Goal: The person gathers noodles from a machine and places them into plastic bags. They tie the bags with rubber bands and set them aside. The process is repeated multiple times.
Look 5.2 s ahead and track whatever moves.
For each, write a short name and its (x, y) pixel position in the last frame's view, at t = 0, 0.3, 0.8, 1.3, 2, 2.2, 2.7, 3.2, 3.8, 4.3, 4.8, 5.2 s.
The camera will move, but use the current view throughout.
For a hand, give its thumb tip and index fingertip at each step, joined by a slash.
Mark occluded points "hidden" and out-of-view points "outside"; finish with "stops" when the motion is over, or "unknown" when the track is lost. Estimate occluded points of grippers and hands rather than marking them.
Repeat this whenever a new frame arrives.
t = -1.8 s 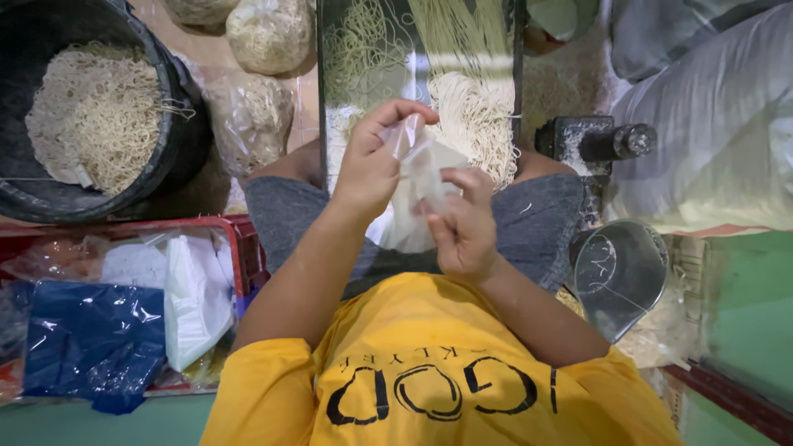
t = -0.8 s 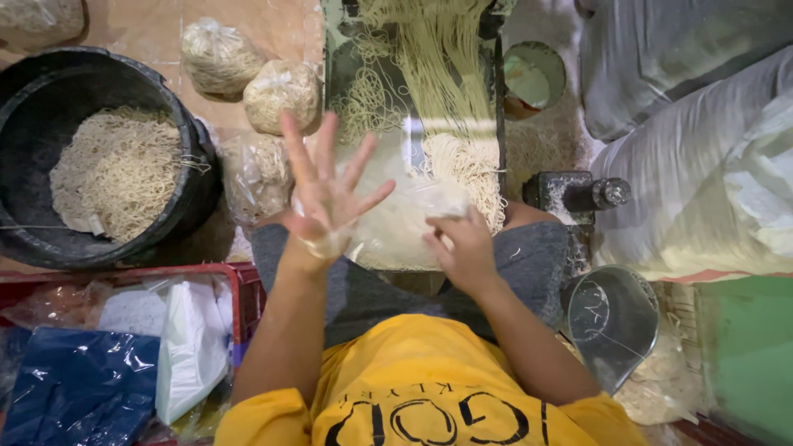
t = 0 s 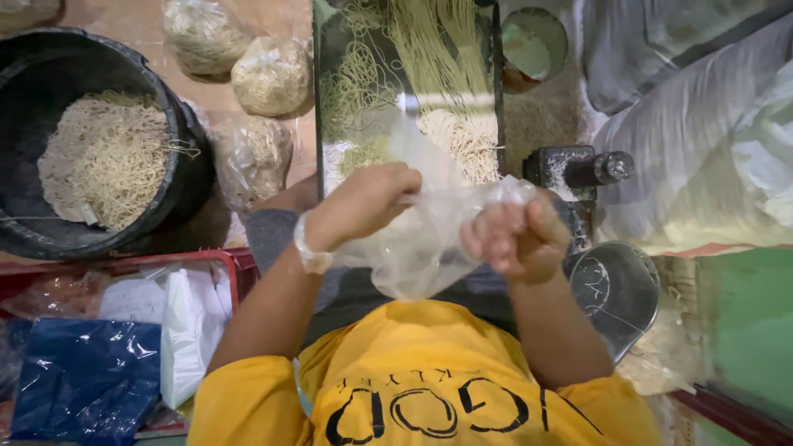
clear plastic bag: (419, 235) (435, 257) (434, 257) (458, 262) (425, 248) (405, 251) (392, 221) (423, 233) (446, 219) (405, 239) (437, 225) (425, 235)
bunch of pale noodles: (461, 142) (461, 142) (461, 142) (465, 135) (431, 117) (416, 158) (406, 142) (400, 167) (467, 137) (412, 141) (405, 155) (442, 156)
left hand: (419, 200)/(421, 185) (458, 213)/(464, 179) (493, 270)/(482, 275) (490, 203)/(494, 139) (433, 136)/(418, 99) (406, 214)/(400, 165) (383, 172)/(388, 146) (328, 104)/(369, 113) (434, 195)/(432, 190) (378, 130)/(442, 136) (424, 131)/(420, 130) (419, 132)/(459, 137)
right hand: (548, 206)/(523, 227) (468, 207)/(472, 144) (493, 160)/(501, 148) (452, 224)/(437, 225) (471, 144)/(421, 141) (439, 92)/(406, 108) (416, 123)/(415, 134) (464, 221)/(468, 218) (552, 82)/(529, 77) (405, 181)/(410, 186) (450, 177)/(434, 159) (445, 134)/(442, 138)

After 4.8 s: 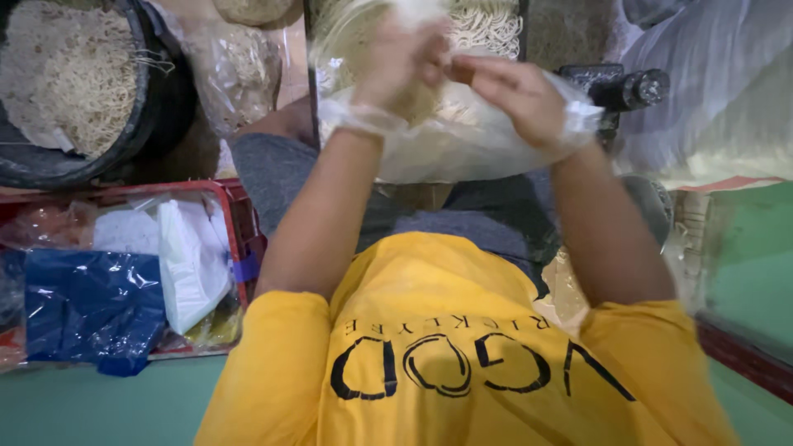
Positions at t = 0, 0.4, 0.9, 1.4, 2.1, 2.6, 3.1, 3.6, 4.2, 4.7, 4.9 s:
clear plastic bag: (452, 146) (441, 155) (430, 155) (413, 143) (423, 136) (415, 136) (411, 149) (436, 142) (400, 133) (426, 142) (426, 152)
bunch of pale noodles: (415, 62) (466, 51) (396, 86) (424, 66) (398, 69) (456, 46) (392, 3) (415, 67) (426, 71) (399, 75) (418, 88)
left hand: (438, 30)/(433, 29) (440, 15)/(486, 28) outside (335, 122)/(344, 106) outside (394, 108)/(402, 104) outside outside (380, 81)/(386, 53) outside (390, 121)/(381, 124)
right hand: (473, 83)/(452, 61) (470, 23)/(464, 30) (460, 140)/(437, 94) outside (488, 130)/(470, 102) outside (398, 84)/(390, 59) (466, 41)/(434, 12) outside/(444, 1) (482, 110)/(464, 103) (484, 139)/(452, 106)

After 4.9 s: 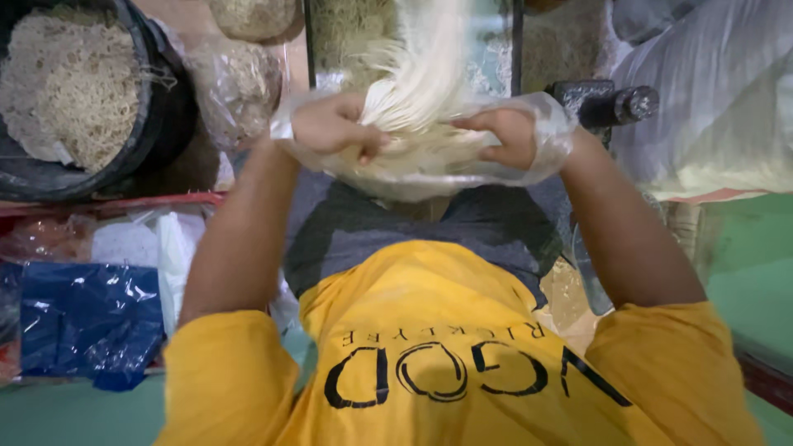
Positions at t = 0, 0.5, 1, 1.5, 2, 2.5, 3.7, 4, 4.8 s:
clear plastic bag: (424, 167) (428, 162) (409, 159) (412, 151) (410, 145) (400, 150) (444, 179) (429, 194) (405, 183)
bunch of pale noodles: (415, 105) (385, 83) (430, 84) (441, 70) (434, 65) (429, 65) (413, 131) (410, 117) (415, 101)
left hand: (388, 137)/(378, 141) (387, 110)/(397, 84) (397, 108)/(409, 63) (380, 25)/outside (439, 7)/outside (383, 80)/(389, 65) (389, 127)/(391, 91) (422, 105)/(425, 97) (393, 64)/(402, 113)
right hand: (481, 155)/(448, 122) (500, 156)/(464, 128) outside/(509, 4) (451, 43)/(447, 38) (469, 27)/(425, 41) (427, 33)/(425, 33) (555, 144)/(497, 100) (488, 100)/(425, 111) (410, 103)/(391, 92)

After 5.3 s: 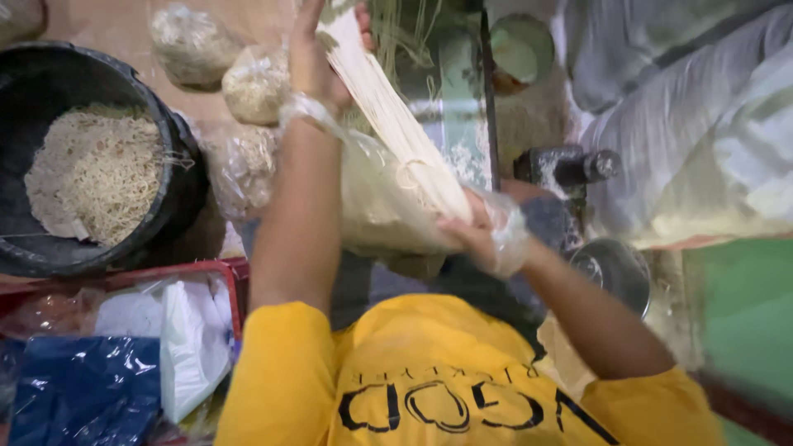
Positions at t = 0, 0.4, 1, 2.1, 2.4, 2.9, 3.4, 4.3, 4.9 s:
clear plastic bag: (390, 211) (428, 193) (421, 194) (405, 200) (412, 188) (432, 192) (421, 225) (390, 206) (423, 203)
bunch of pale noodles: (399, 136) (428, 165) (403, 163) (382, 170) (394, 155) (413, 151) (448, 123) (390, 127) (411, 182)
left hand: outside/(352, 2) (405, 126)/(411, 134) (354, 167)/(361, 155) (368, 161)/(354, 158) (375, 145)/(358, 143) (394, 143)/(383, 135) (444, 193)/(433, 204) outside/(339, 5) (381, 168)/(373, 163)
right hand: (446, 225)/(441, 203) (495, 179)/(485, 164) (474, 229)/(442, 186) (398, 175)/(398, 166) (446, 198)/(426, 164) (565, 127)/(459, 121) (502, 68)/(433, 86) (438, 202)/(427, 179) (437, 171)/(427, 165)

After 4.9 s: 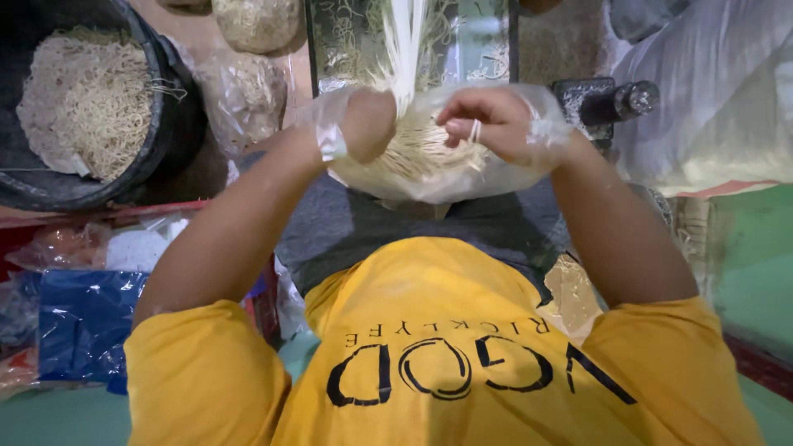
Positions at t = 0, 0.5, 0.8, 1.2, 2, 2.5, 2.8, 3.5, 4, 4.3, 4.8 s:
clear plastic bag: (431, 161) (431, 167) (426, 175) (428, 163) (412, 148) (405, 170) (396, 152) (434, 158) (439, 170) (424, 177) (419, 170)
bunch of pale noodles: (419, 139) (419, 148) (424, 151) (418, 124) (422, 84) (430, 30) (415, 51) (428, 140) (418, 148) (408, 154) (406, 150)
left hand: (386, 122)/(378, 116) (383, 128)/(366, 130) (395, 128)/(393, 118) (409, 125)/(410, 127) (342, 127)/(349, 114) outside outside (395, 131)/(380, 142) (348, 136)/(346, 132) (359, 143)/(360, 137) (359, 143)/(354, 136)
right hand: (449, 124)/(437, 119) (461, 137)/(449, 129) (459, 131)/(441, 124) (487, 109)/(462, 110) outside (405, 87)/(410, 98) (429, 154)/(421, 133) (493, 146)/(489, 121) (489, 177)/(439, 136) (450, 163)/(431, 138) (441, 163)/(431, 127)

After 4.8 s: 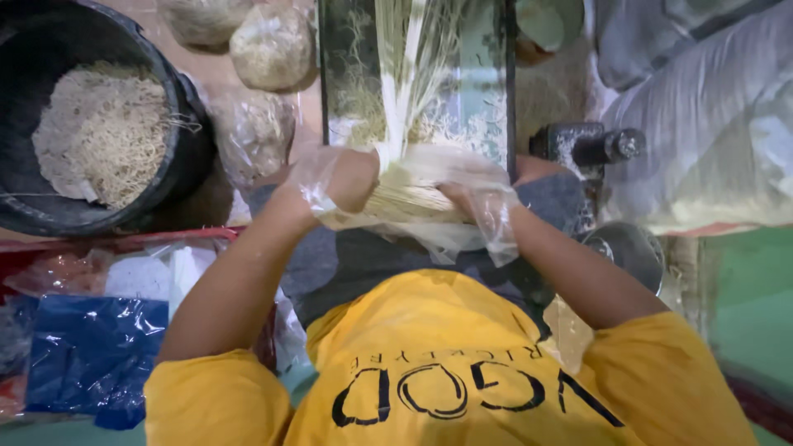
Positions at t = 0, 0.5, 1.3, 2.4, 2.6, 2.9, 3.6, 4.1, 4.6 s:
clear plastic bag: (419, 204) (434, 192) (408, 193) (430, 186) (426, 191) (436, 199) (417, 201) (427, 204) (421, 225)
bunch of pale noodles: (406, 186) (415, 163) (409, 149) (431, 160) (418, 176) (432, 183) (404, 189) (409, 179) (452, 113)
left hand: (363, 180)/(359, 173) (394, 161)/(377, 154) (340, 193)/(354, 136) (402, 106)/(414, 103) (381, 167)/(362, 175) (383, 167)/(379, 169) (368, 188)/(366, 184) (395, 169)/(397, 159) (469, 155)/(468, 164)
right hand: (439, 197)/(430, 165) (499, 169)/(456, 149) (485, 58)/(469, 61) (513, 176)/(509, 163) (479, 189)/(474, 162) (465, 155)/(431, 126) (436, 199)/(423, 181) (473, 204)/(472, 189) (512, 69)/(422, 78)

